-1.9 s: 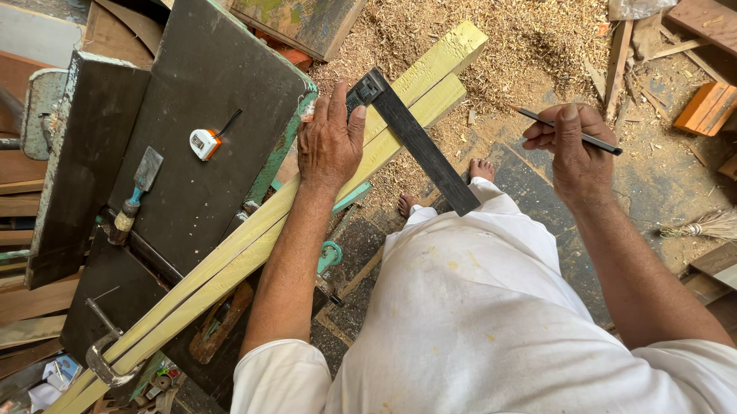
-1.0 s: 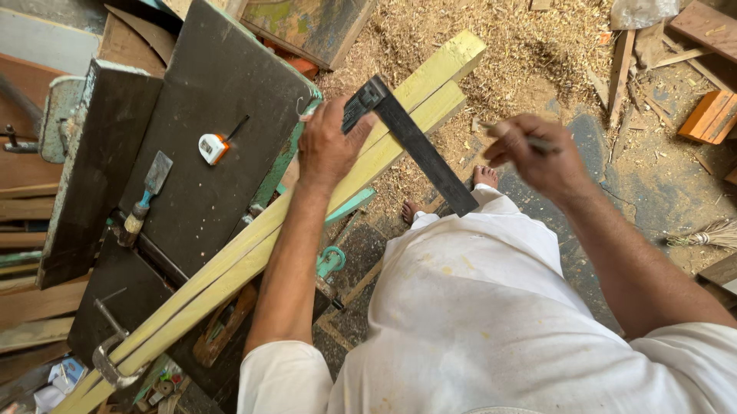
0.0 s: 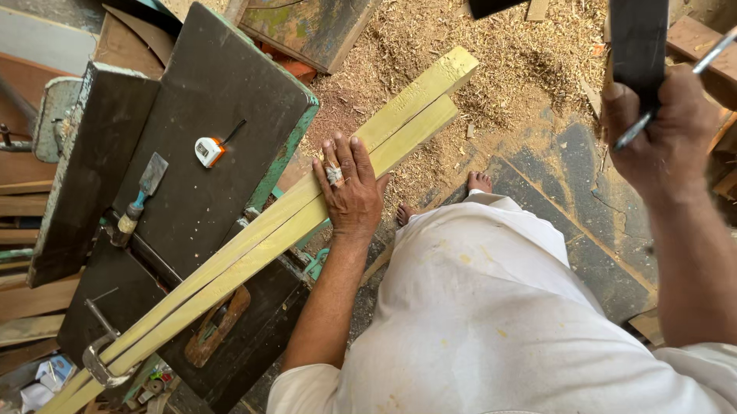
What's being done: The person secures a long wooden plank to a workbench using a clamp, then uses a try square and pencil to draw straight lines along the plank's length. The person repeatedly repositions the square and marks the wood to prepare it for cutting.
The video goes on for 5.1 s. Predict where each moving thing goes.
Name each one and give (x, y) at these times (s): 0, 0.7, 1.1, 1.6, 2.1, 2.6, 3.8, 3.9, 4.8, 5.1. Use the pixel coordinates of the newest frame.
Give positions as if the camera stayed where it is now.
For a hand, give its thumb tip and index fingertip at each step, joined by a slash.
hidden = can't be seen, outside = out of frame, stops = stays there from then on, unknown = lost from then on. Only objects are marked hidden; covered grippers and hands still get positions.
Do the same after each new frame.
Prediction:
black metal try square: (638, 29) (493, 102) (603, 48) (589, 62) (558, 54) (367, 214) (387, 255) (401, 256) (409, 292) hidden
black and silver pencil: (677, 87) (606, 83) (607, 104) (594, 119) (600, 128) (435, 196) (461, 70) (453, 91) (464, 89) (483, 73)
left hand: (388, 175)/(353, 140) (390, 176)/(356, 138) (388, 177)/(353, 139) (389, 177)/(352, 139) (401, 184)/(324, 143) (363, 226)/(307, 197) (381, 282)/(377, 279) (394, 290)/(388, 290) (415, 309)/(420, 309) (418, 316)/(424, 317)
right hand: (624, 80)/(636, 95) (534, 116)/(562, 110) (585, 86)/(579, 95) (570, 112)/(566, 121) (562, 99)/(550, 118) (413, 214)/(404, 198) (429, 91)/(432, 90) (427, 108)/(424, 102) (431, 120)/(439, 108) (445, 92)/(449, 98)

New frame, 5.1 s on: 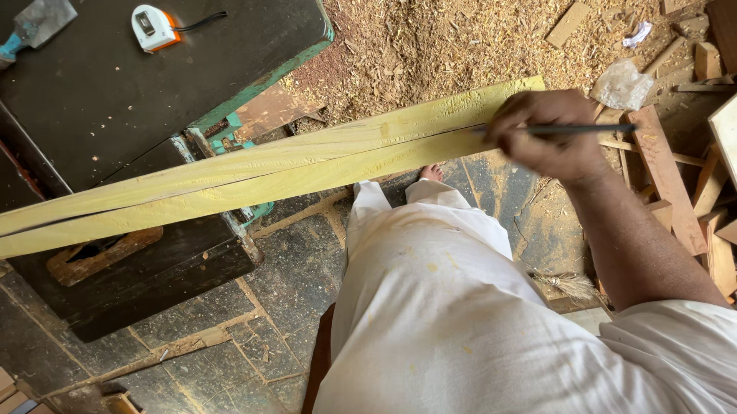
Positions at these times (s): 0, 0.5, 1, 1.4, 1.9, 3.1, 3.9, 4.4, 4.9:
black metal try square: hidden hidden hidden hidden hidden hidden (292, 243) (412, 141) (428, 155)
black and silver pencil: (555, 129) (588, 115) (522, 137) (521, 135) (522, 134) (523, 132) (622, 141) (556, 250) (566, 239)
left hand: (343, 294)/(347, 294) (343, 297)/(347, 298) (353, 295)/(356, 297) (347, 302)/(352, 303) (348, 303)/(352, 305) (349, 308)/(354, 311) (223, 251)/(190, 230) (379, 93)/(381, 67) (403, 109)/(379, 88)
right hand: (505, 126)/(503, 132) (527, 109)/(539, 114) (472, 151)/(482, 132) (473, 150)/(480, 127) (474, 150)/(481, 126) (473, 147)/(481, 125) (623, 113)/(577, 117) (561, 233)/(532, 220) (573, 218)/(547, 208)

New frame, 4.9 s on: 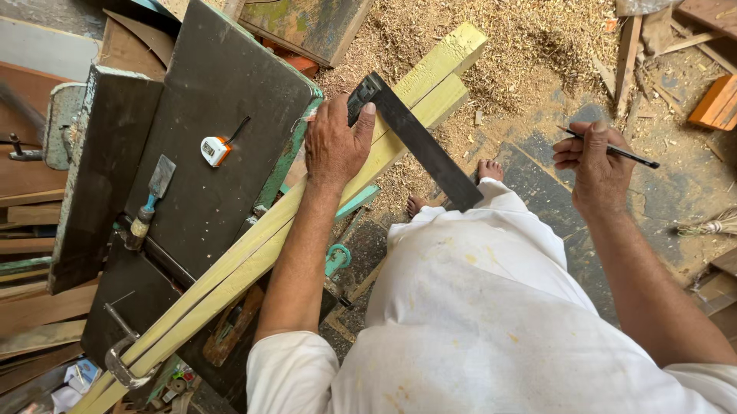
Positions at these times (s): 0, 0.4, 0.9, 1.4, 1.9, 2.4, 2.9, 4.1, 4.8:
black and silver pencil: (608, 147) (597, 147) (597, 150) (576, 156) (510, 154) (480, 155) (478, 148) (435, 114) (474, 151)
left hand: (370, 108)/(353, 105) (370, 107)/(351, 91) (369, 107)/(354, 88) (368, 107)/(349, 93) stops
right hand: (599, 123)/(573, 130) (599, 123)/(568, 130) (607, 126)/(566, 135) (556, 138)/(547, 135) (479, 147)/(483, 140) (452, 148)/(454, 138) (445, 143)/(445, 134) (415, 112)/(415, 103) (451, 149)/(460, 149)

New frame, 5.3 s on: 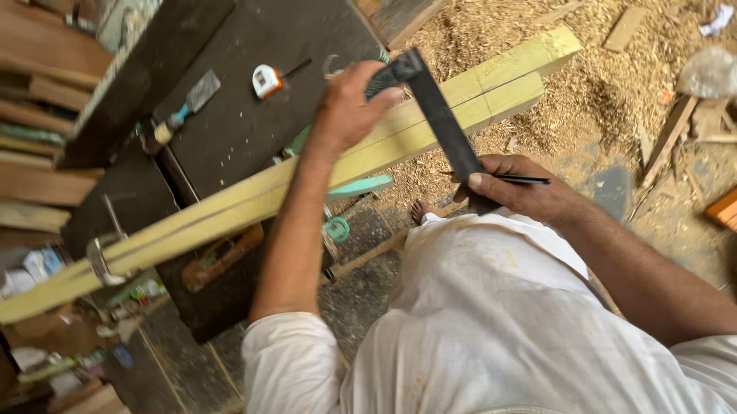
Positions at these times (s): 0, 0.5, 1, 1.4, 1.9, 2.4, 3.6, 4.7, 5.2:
black metal try square: (438, 115) (228, 210) (225, 211) (206, 221) (171, 234) (153, 237) (226, 212) (265, 203) (275, 205)
black and silver pencil: (500, 177) (494, 186) (414, 243) (450, 235) (379, 251) (345, 270) (326, 250) (345, 240) (351, 241)
left hand: (398, 93)/(382, 73) (180, 213)/(171, 209) (190, 196)/(185, 190) (169, 201)/(168, 203) (134, 218)/(133, 219) (115, 219)/(118, 219) (196, 182)/(197, 178) (243, 178)/(246, 165) (250, 177)/(244, 162)
right hand: (473, 180)/(464, 192) (483, 181)/(458, 181) (403, 236)/(401, 241) (450, 221)/(439, 242) (370, 252)/(369, 251) (338, 275)/(336, 274) (340, 232)/(316, 251) (351, 231)/(338, 243) (351, 238)/(346, 234)

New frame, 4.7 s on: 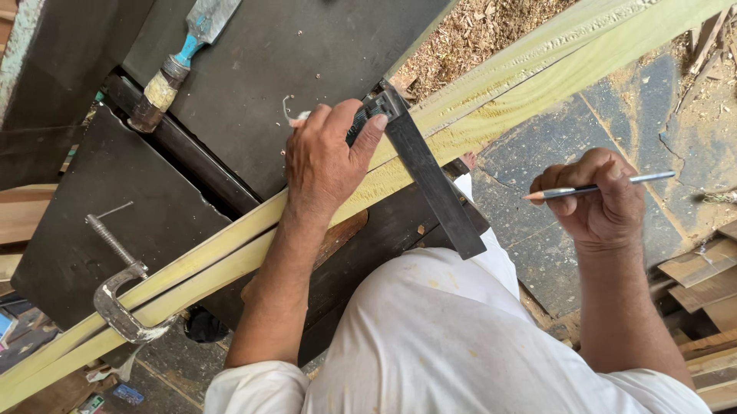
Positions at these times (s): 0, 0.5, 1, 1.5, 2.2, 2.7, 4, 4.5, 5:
black metal try square: (421, 161) (429, 162) (430, 163) (431, 163) (431, 161) (430, 163) (409, 179) stops
black and silver pencil: (599, 187) (595, 186) (565, 185) (496, 172) (497, 190) (509, 198) (524, 212) (506, 211) (445, 185)
left hand: (386, 126)/(361, 107) (388, 124)/(355, 104) (388, 123)/(357, 105) (389, 124)/(358, 107) (391, 122)/(359, 111) (392, 122)/(360, 113) (368, 136)/(336, 131) (368, 135)/(335, 129) (371, 135)/(337, 135)
right hand: (613, 170)/(580, 194) (595, 182)/(574, 179) (556, 178)/(545, 168) (473, 168)/(472, 154) (471, 189)/(471, 168) (479, 186)/(477, 169) (523, 208)/(506, 188) (500, 206)/(483, 186) (432, 186)/(428, 168)

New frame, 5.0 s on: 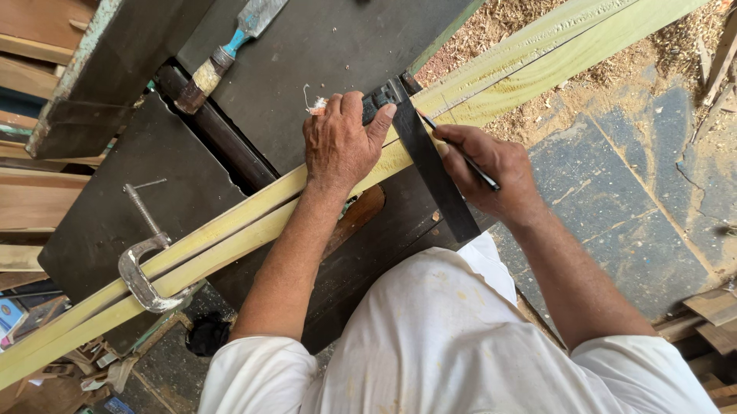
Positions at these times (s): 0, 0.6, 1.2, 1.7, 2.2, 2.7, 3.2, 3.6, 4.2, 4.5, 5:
black metal try square: (425, 154) (423, 151) (428, 173) (367, 254) (296, 300) (248, 262) (263, 223) (250, 235) (250, 238) (248, 240) (275, 228)
black and silver pencil: (459, 152) (472, 167) (477, 209) (427, 245) (370, 282) (309, 300) (410, 196) (287, 116) (168, 170) (164, 179) (163, 222)
left hand: (391, 110)/(360, 114) (391, 109)/(358, 111) (398, 162)/(356, 151) (332, 287)/(299, 268) (241, 372)/(225, 324) (277, 183)/(269, 191) (288, 148)/(281, 155) (258, 163)/(268, 170) (247, 167)/(233, 148) (244, 170)/(242, 167) (290, 150)/(277, 148)
right hand: (447, 153)/(443, 136) (456, 166)/(449, 147) (442, 224)/(463, 196) (416, 273)/(407, 241) (366, 304)/(344, 276) (285, 305)/(286, 304) (423, 192)/(397, 196) (282, 117)/(303, 115) (160, 189)/(188, 179) (160, 196)/(183, 188) (163, 240)/(183, 229)

